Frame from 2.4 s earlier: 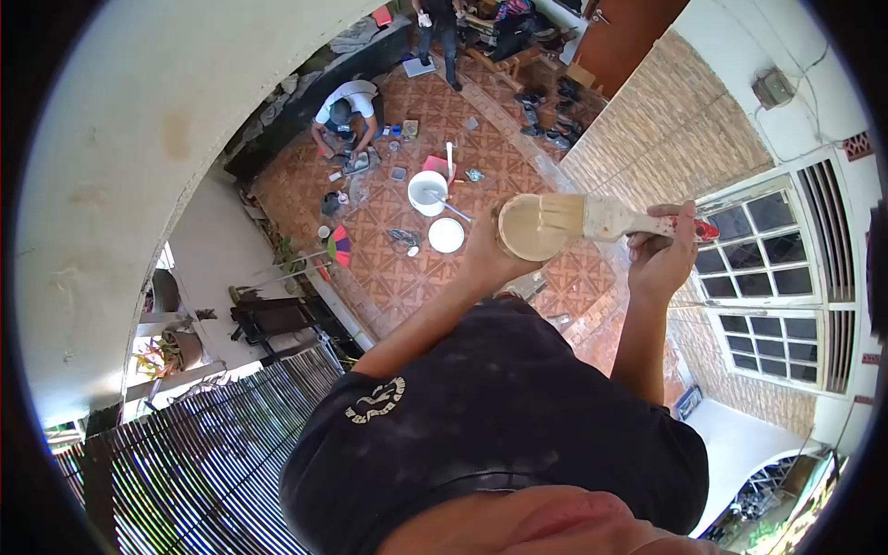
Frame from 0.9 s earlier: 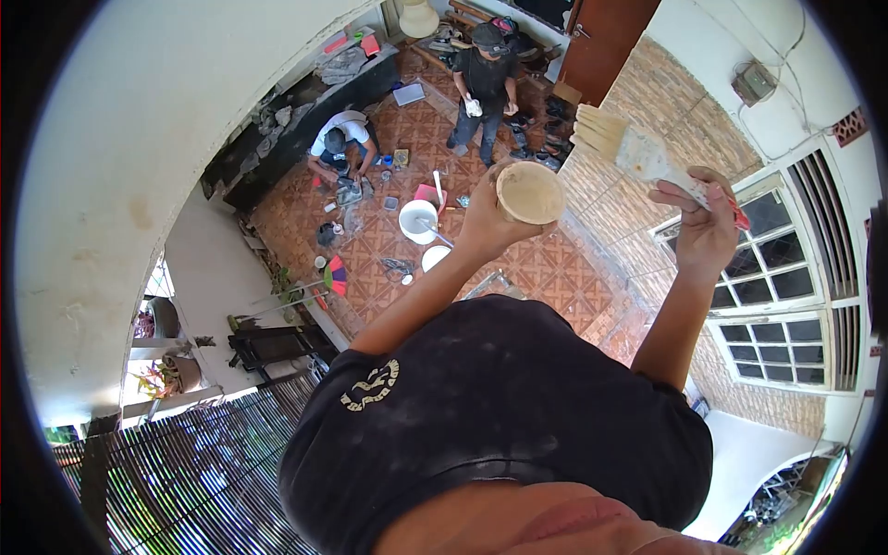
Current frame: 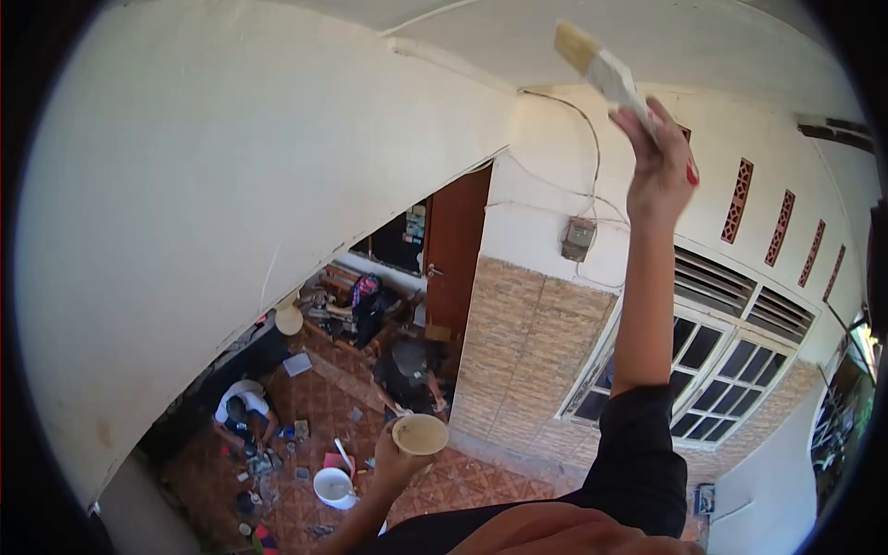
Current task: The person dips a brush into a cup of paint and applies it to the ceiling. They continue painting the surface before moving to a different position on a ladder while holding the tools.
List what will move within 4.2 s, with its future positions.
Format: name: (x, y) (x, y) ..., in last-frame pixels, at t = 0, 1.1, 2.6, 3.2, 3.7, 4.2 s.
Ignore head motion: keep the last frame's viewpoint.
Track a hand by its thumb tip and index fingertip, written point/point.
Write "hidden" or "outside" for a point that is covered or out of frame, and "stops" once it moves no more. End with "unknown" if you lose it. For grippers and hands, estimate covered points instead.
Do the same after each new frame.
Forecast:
paintbrush with red-tipped handle: (617, 86) (494, 30) (711, 26) (495, 13) (659, 2) (401, 294)
plastic paint cup: (419, 436) (398, 435) (389, 435) (407, 439) (396, 449) (371, 484)
left hand: (437, 453)/(414, 425) (414, 452)/(389, 425) (405, 455)/(380, 433) (425, 453)/(399, 429) (420, 463)/(391, 440) (396, 493)/(367, 470)
right hand: (666, 125)/(645, 106) (524, 43)/(507, 41) (716, 47)/(708, 33) (545, 30)/(526, 31) (678, 35)/(660, 24) (450, 299)/(446, 293)

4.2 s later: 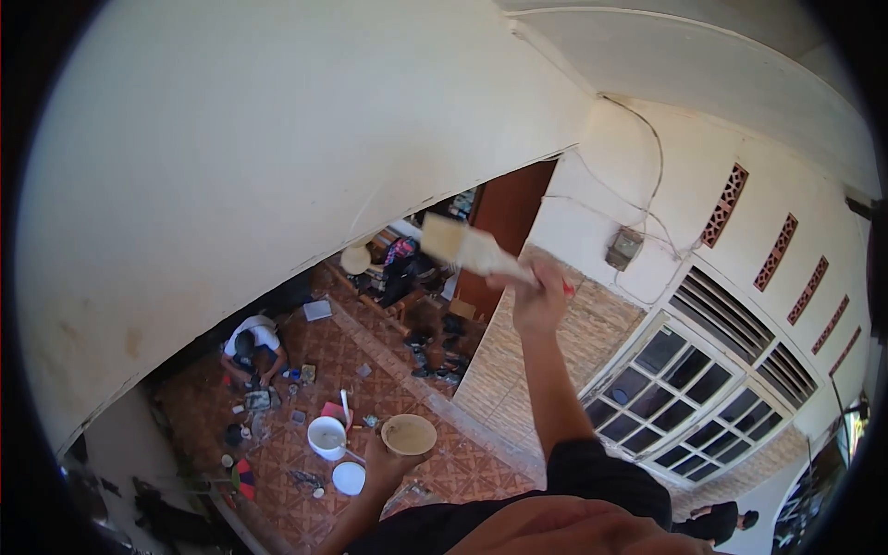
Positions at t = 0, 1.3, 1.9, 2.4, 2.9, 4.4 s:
paintbrush with red-tipped handle: (488, 257) (487, 408) (442, 437) (448, 431) (486, 419) (459, 381)
plastic paint cup: (408, 436) (429, 436) (427, 453) (432, 448) (434, 436) (383, 419)
left hand: (431, 448)/(406, 422) (448, 461)/(420, 414) (449, 474)/(413, 426) (451, 470)/(418, 420) (453, 456)/(430, 417) (405, 436)/(368, 403)
right hand: (534, 271)/(530, 265) (532, 362)/(520, 383) (450, 402)/(456, 418) (460, 400)/(463, 416) (517, 391)/(506, 406) (505, 360)/(486, 373)

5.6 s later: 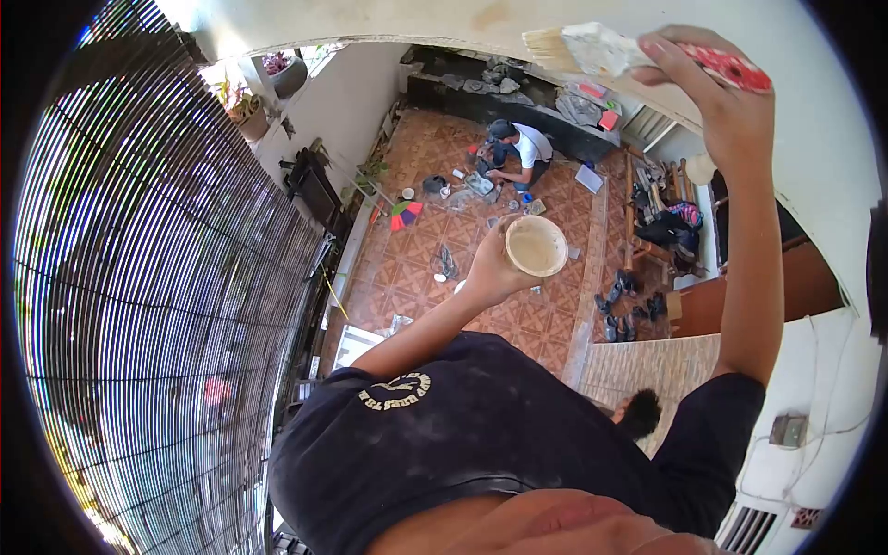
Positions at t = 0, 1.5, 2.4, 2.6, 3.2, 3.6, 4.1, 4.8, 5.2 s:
paintbrush with red-tipped handle: (620, 53) (485, 49) (445, 85) outside (455, 77) outside outside (528, 171) (468, 231)
plastic paint cup: (536, 247) (406, 226) (404, 228) (406, 230) (407, 232) (409, 233) (401, 230) (399, 247) (414, 248)
left hand: (549, 279)/(528, 221) (424, 251)/(403, 206) (420, 253)/(404, 209) (422, 255)/(405, 211) (425, 255)/(405, 213) (426, 259)/(408, 214) (420, 253)/(399, 211) (415, 270)/(396, 226) (426, 273)/(410, 221)
right hand: (663, 57)/(661, 40) (499, 104)/(474, 77) (451, 128)/(440, 104) (492, 11)/outside (468, 114)/(453, 91) (474, 56)/(444, 28) outside (562, 153)/(567, 153) (506, 189)/(510, 198)

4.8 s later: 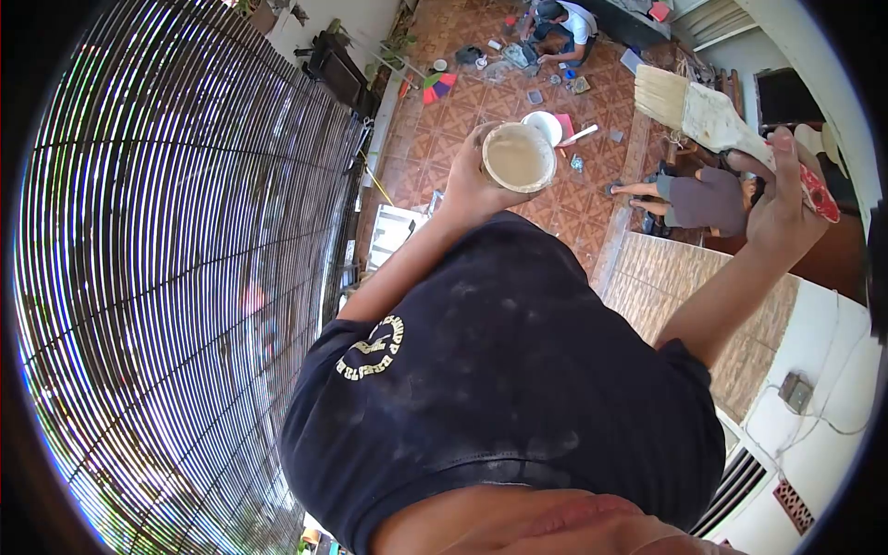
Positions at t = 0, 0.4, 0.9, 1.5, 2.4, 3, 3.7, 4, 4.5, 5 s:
paintbrush with red-tipped handle: (724, 128) (644, 172) (595, 172) (656, 144) (688, 139) (822, 69) hidden hidden (751, 22) hidden
plastic paint cup: (518, 158) (542, 163) (555, 175) (563, 137) (601, 120) (695, 29) (702, 3) (699, 0) outside outside
left hand: (541, 190)/(510, 130) (560, 198)/(535, 128) (573, 208)/(556, 136) (588, 175)/(564, 105) (618, 160)/(599, 83) (712, 77)/(697, 7) (732, 56)/outside (727, 48)/outside (713, 34)/outside (705, 35)/outside
right hand: (774, 138)/(768, 130) (709, 147)/(697, 148) (617, 145)/(617, 148) (717, 135)/(699, 139) (749, 134)/(733, 135) unknown

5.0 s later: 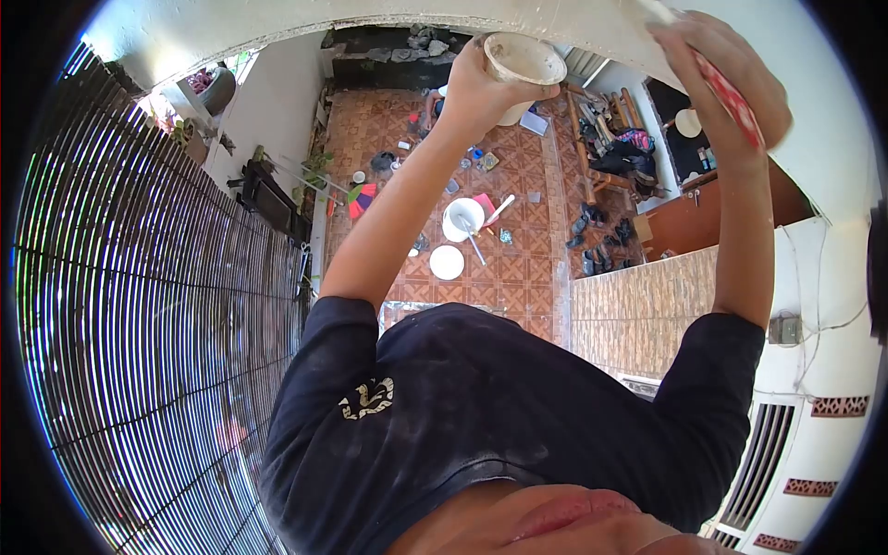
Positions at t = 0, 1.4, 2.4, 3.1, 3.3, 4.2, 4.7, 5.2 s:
paintbrush with red-tipped handle: (680, 37) (614, 46) (586, 78) (631, 25) (577, 86) (618, 12) (586, 80) (603, 84)
plastic paint cup: (524, 65) (531, 63) (529, 72) (544, 71) (527, 75) (524, 77) (518, 83) (524, 94)
left hand: (554, 94)/(525, 51) (556, 93)/(534, 49) (557, 104)/(538, 57) (568, 103)/(547, 59) (562, 102)/(536, 56) (548, 109)/(524, 63) (550, 112)/(524, 64) (565, 118)/(529, 74)
right hand: (659, 43)/(667, 30) (633, 74)/(637, 57) (591, 132)/(595, 113) (635, 88)/(640, 65) (596, 131)/(600, 106) (629, 58)/(634, 35) (602, 132)/(594, 114) (615, 134)/(606, 118)

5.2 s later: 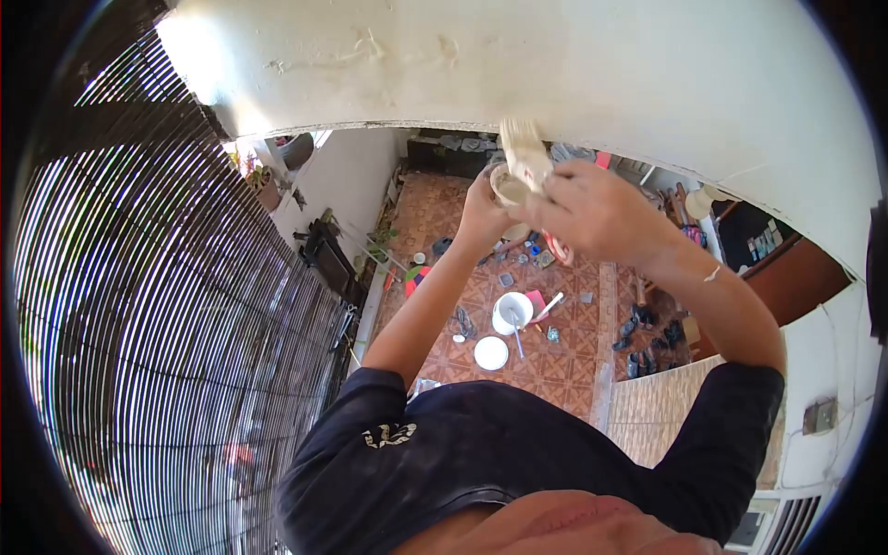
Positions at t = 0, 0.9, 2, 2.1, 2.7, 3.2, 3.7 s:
paintbrush with red-tipped handle: (531, 171) (551, 188) (532, 142) (529, 127) (509, 200) (562, 197) (498, 182)
plastic paint cup: (509, 187) (514, 211) (495, 223) (494, 223) (482, 231) (465, 238) (497, 184)
left hand: (541, 207)/(518, 169) (537, 231)/(512, 195) (518, 245)/(488, 210) (517, 244)/(488, 210) (502, 254)/(478, 215) (486, 262)/(463, 222) (514, 209)/(495, 170)
right hand: (549, 214)/(531, 199) (567, 222)/(565, 208) (535, 181)/(548, 167) (526, 174)/(537, 159) (519, 224)/(522, 215) (585, 211)/(592, 204) (518, 207)/(517, 208)

